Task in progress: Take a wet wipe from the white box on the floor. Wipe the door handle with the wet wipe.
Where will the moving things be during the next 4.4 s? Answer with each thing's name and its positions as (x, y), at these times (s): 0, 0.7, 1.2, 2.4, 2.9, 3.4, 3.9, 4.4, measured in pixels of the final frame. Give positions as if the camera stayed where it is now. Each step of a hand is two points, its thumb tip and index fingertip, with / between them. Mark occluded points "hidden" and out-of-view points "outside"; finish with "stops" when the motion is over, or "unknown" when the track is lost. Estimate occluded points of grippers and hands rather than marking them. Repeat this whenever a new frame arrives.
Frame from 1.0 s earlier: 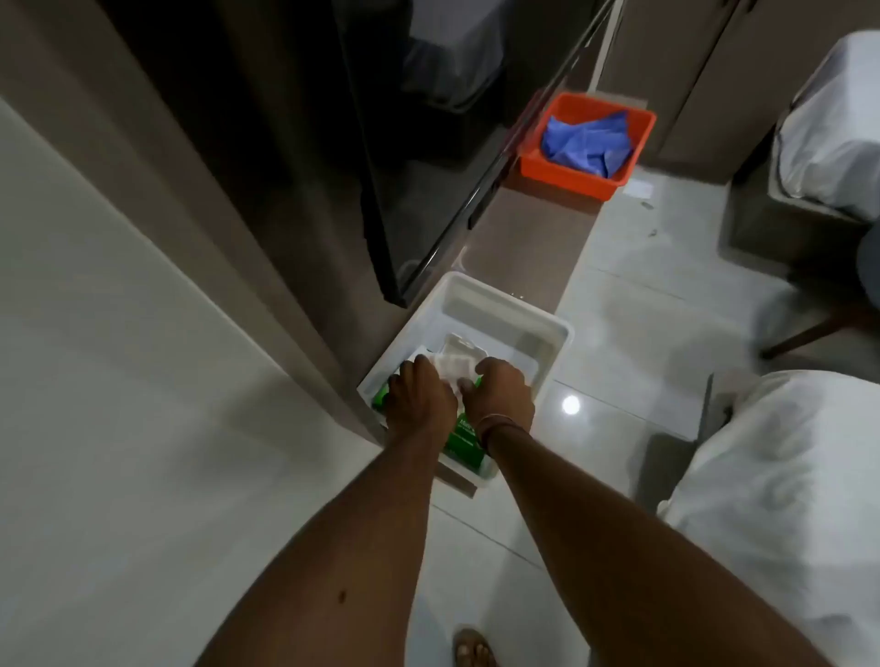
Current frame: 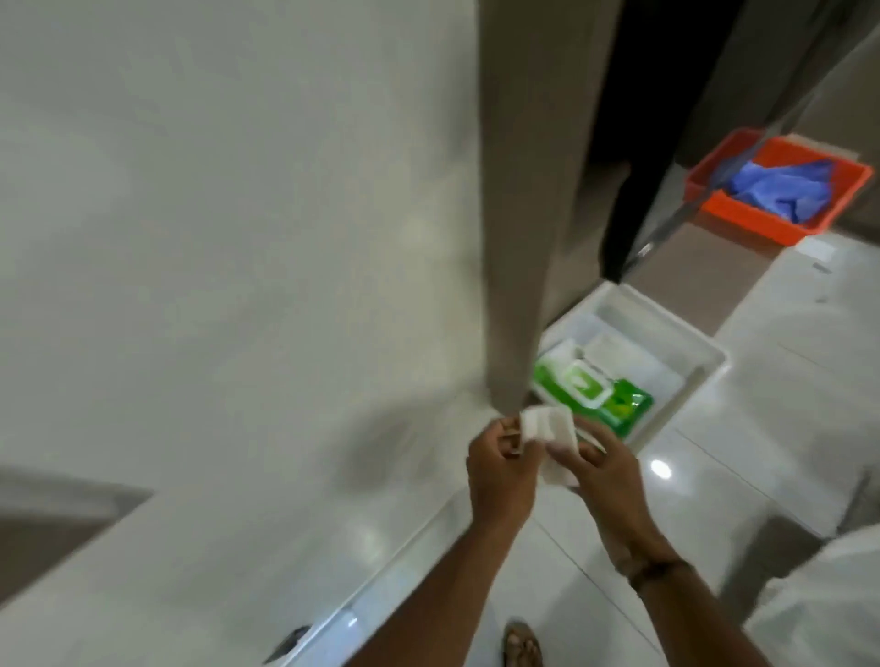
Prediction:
white wet wipe: (549, 440) outside outside outside outside outside outside outside
left hand: (538, 447)/(532, 431) outside unknown
right hand: (552, 446)/(561, 425) outside outside outside outside outside outside outside

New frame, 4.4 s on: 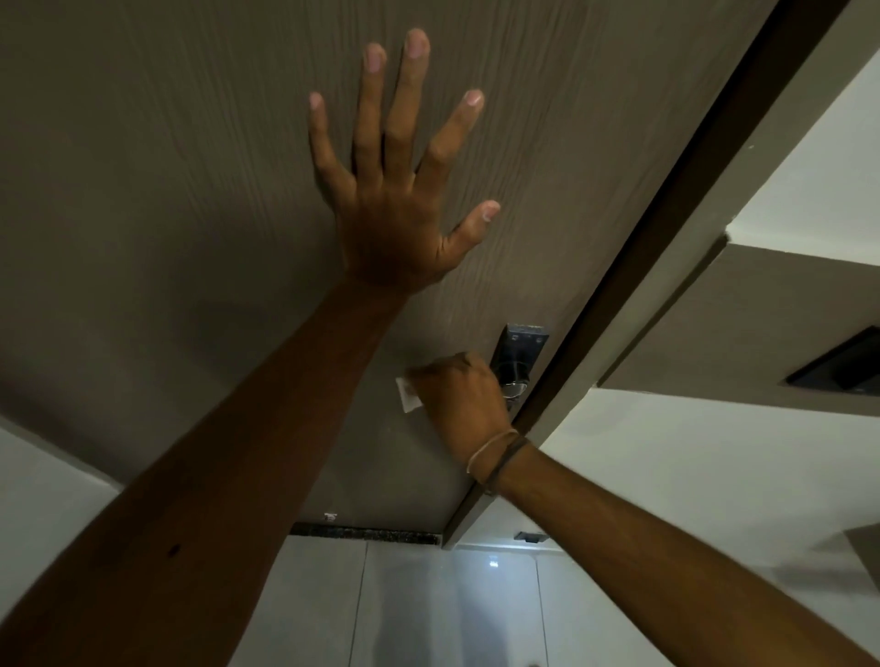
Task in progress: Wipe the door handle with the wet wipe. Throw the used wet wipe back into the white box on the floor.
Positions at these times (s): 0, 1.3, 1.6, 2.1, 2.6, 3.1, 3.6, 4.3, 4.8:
white wet wipe: (410, 393) (500, 380) (446, 382) (511, 379) (509, 389) (491, 421) (742, 613) outside outside
left hand: (485, 191)/(444, 80) (484, 194)/(448, 85) (484, 198)/(451, 89) (480, 199)/(450, 90) (475, 189)/(449, 82) (510, 245)/(484, 174) (747, 591)/(775, 578) outside outside
right hand: (424, 388)/(421, 386) (523, 413)/(506, 377) (461, 397)/(449, 366) (521, 409)/(520, 367) (511, 391)/(530, 377) (504, 438)/(487, 433) (737, 613)/(762, 642) outside outside

